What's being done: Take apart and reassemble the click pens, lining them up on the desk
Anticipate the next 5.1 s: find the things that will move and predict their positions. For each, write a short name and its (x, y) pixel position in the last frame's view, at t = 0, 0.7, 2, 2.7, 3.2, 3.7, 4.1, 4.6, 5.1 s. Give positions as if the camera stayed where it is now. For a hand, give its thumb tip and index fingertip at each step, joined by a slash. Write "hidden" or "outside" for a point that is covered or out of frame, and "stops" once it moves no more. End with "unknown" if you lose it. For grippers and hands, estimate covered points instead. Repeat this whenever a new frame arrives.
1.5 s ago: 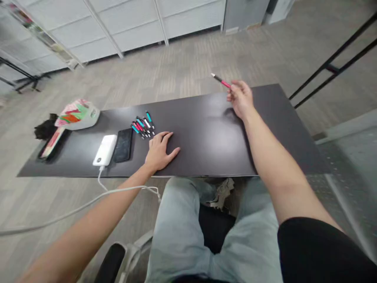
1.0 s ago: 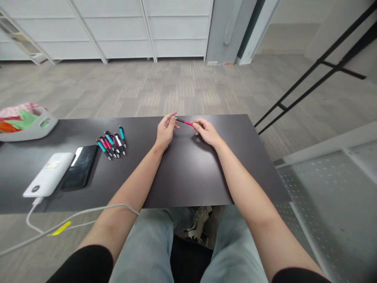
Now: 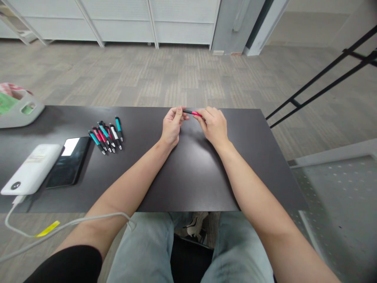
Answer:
pink pen barrel: (197, 114) (191, 121) (192, 121) (196, 120) (177, 121) (176, 122) (175, 123) (174, 122) (178, 125)
black pen grip: (188, 112) (185, 114) (183, 115) (187, 117) (171, 112) (164, 112) (165, 115) stops
small pen tip cone: (182, 110) (181, 108) (177, 112) (170, 121) (164, 129) stops
left hand: (184, 98)/(183, 110) (181, 100)/(187, 103) (177, 102)/(181, 107) (166, 130)/(166, 130) (171, 119)/(170, 114) (167, 110)/(173, 115) (168, 110)/(167, 116) (172, 107)/(164, 117) (172, 106)/(162, 118)
right hand: (194, 115)/(192, 116) (185, 114)/(190, 130) (182, 120)/(188, 121) (187, 120)/(191, 123) (167, 113)/(177, 124) (160, 120)/(167, 127) (159, 122)/(171, 124) (159, 120)/(171, 127) (161, 121)/(174, 122)

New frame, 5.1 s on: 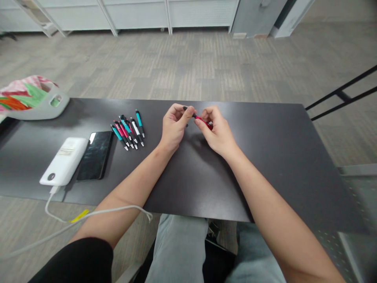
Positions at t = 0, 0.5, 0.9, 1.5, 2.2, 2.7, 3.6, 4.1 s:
pink pen barrel: (204, 122) (203, 122) (206, 123) (214, 121) (220, 118) (221, 126) (229, 121) (227, 122)
black pen grip: (190, 112) (191, 114) (187, 112) (182, 109) (195, 126) stops
white ink refill: hidden hidden (196, 117) (199, 111) (205, 108) (207, 125) (215, 118) (213, 119)
small pen spring: hidden hidden hidden (195, 108) (202, 107) (203, 125) hidden hidden
left hand: (199, 100)/(185, 113) (199, 103)/(183, 116) (194, 98)/(181, 114) (186, 97)/(178, 102) (198, 134)/(198, 121) (197, 131)/(198, 119) (198, 126)/(196, 128) (197, 129)/(198, 125)
right hand: (188, 117)/(198, 118) (186, 120)/(196, 122) (190, 119)/(197, 121) (198, 115)/(204, 119) (209, 113)/(208, 116) (212, 125)/(210, 126) (219, 121)/(220, 122) (215, 121)/(218, 123)

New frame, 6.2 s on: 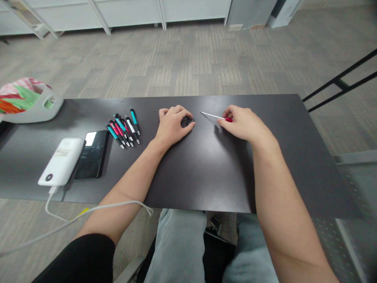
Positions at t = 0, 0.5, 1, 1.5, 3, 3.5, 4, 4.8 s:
pink pen barrel: (229, 119) (229, 120) (228, 118) (226, 115) (220, 113) (216, 117) (212, 113) (220, 121)
white ink refill: (213, 116) (213, 116) (211, 114) (198, 122) stops
left hand: (191, 123)/(192, 121) (193, 123)/(194, 121) (194, 127)/(191, 120) (193, 126)/(194, 119) (188, 117)/(189, 112) (187, 112)/(188, 113) (188, 112)/(188, 113) (184, 106)/(184, 112)
right hand: (220, 121)/(220, 121) (216, 122)/(218, 123) (218, 120)/(218, 125) (215, 120)/(213, 120) (209, 112)/(204, 105) (210, 118)/(213, 117) (204, 117)/(205, 107) (212, 117)/(212, 112)

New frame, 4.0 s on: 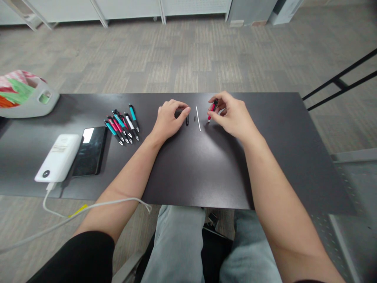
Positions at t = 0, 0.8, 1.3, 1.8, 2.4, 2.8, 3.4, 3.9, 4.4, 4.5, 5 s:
pink pen barrel: (212, 111) (220, 119) (220, 118) (219, 120) (229, 132) (228, 132) (220, 116) (211, 102) (207, 108) (208, 107) (204, 109)
small white click mechanism piece: hidden (210, 120) (210, 120) (210, 120) (210, 120) (209, 120) (201, 112) (195, 106) (196, 109) (197, 108) hidden
left hand: (187, 109)/(188, 110) (184, 103)/(184, 109) (178, 91)/(183, 104) (176, 103)/(183, 103) (178, 103)/(184, 104) (205, 121)/(205, 116) (185, 103)/(190, 101) (192, 109)/(194, 102) (196, 112)/(196, 106) (196, 112)/(195, 106) (200, 110)/(196, 107)
right hand: (204, 115)/(205, 104) (212, 115)/(212, 110) (224, 116)/(217, 108) (220, 134)/(214, 121) (222, 120)/(222, 114) (220, 130)/(223, 123) (225, 113)/(228, 109) (213, 106)/(218, 102) (212, 110)/(213, 108) (213, 109)/(215, 107) (205, 111)/(210, 110)

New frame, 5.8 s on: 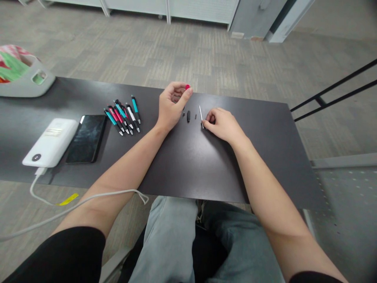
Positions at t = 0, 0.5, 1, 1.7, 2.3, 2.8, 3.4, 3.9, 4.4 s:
pink pen barrel: (186, 87) (196, 107) (202, 115) (202, 111) (205, 113) (206, 112) (201, 102) (193, 102) (196, 108)
white ink refill: (201, 116) (221, 119) (230, 104) (215, 103) (216, 104) (218, 103) (209, 92) (204, 92) (208, 103)
small pen spring: (196, 116) hidden hidden hidden hidden hidden hidden (196, 118) (218, 98)
left hand: (195, 85)/(189, 89) (202, 111)/(199, 107) (210, 120)/(205, 116) (208, 114)/(205, 113) (213, 114)/(207, 117) (215, 112)/(208, 117) (209, 100)/(202, 106) (197, 103)/(196, 104) (201, 111)/(200, 111)
right hand: (203, 123)/(207, 124) (225, 129)/(228, 130) (210, 109)/(221, 108) (214, 103)/(214, 102) (207, 104)/(215, 109) (208, 102)/(218, 107) (201, 106)/(208, 106) (194, 120)/(194, 119) (218, 90)/(224, 95)

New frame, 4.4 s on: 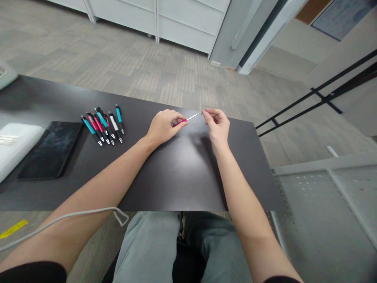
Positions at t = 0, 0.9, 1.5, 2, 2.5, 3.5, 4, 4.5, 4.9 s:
pink pen barrel: (181, 121) (181, 123) (173, 106) (177, 110) (183, 123) (182, 121) (183, 122) stops
black pen grip: hidden hidden (175, 129) (182, 126) (212, 109) (194, 118) (195, 121) stops
white ink refill: (192, 117) (193, 119) (180, 96) (186, 101) (196, 117) hidden hidden hidden hidden
small pen spring: (201, 114) (198, 115) (182, 92) (188, 98) (199, 116) hidden hidden hidden hidden
left hand: (186, 124)/(184, 123) (188, 125)/(186, 124) (178, 106)/(177, 106) (181, 111)/(181, 111) (187, 124)/(186, 125) stops
right hand: (201, 108)/(206, 112) (196, 110)/(202, 112) (175, 134)/(175, 125) (173, 132)/(180, 121) (213, 103)/(217, 104) (189, 116)/(197, 115) (195, 114)/(198, 126) (192, 116)/(200, 129) (192, 117)/(200, 129)

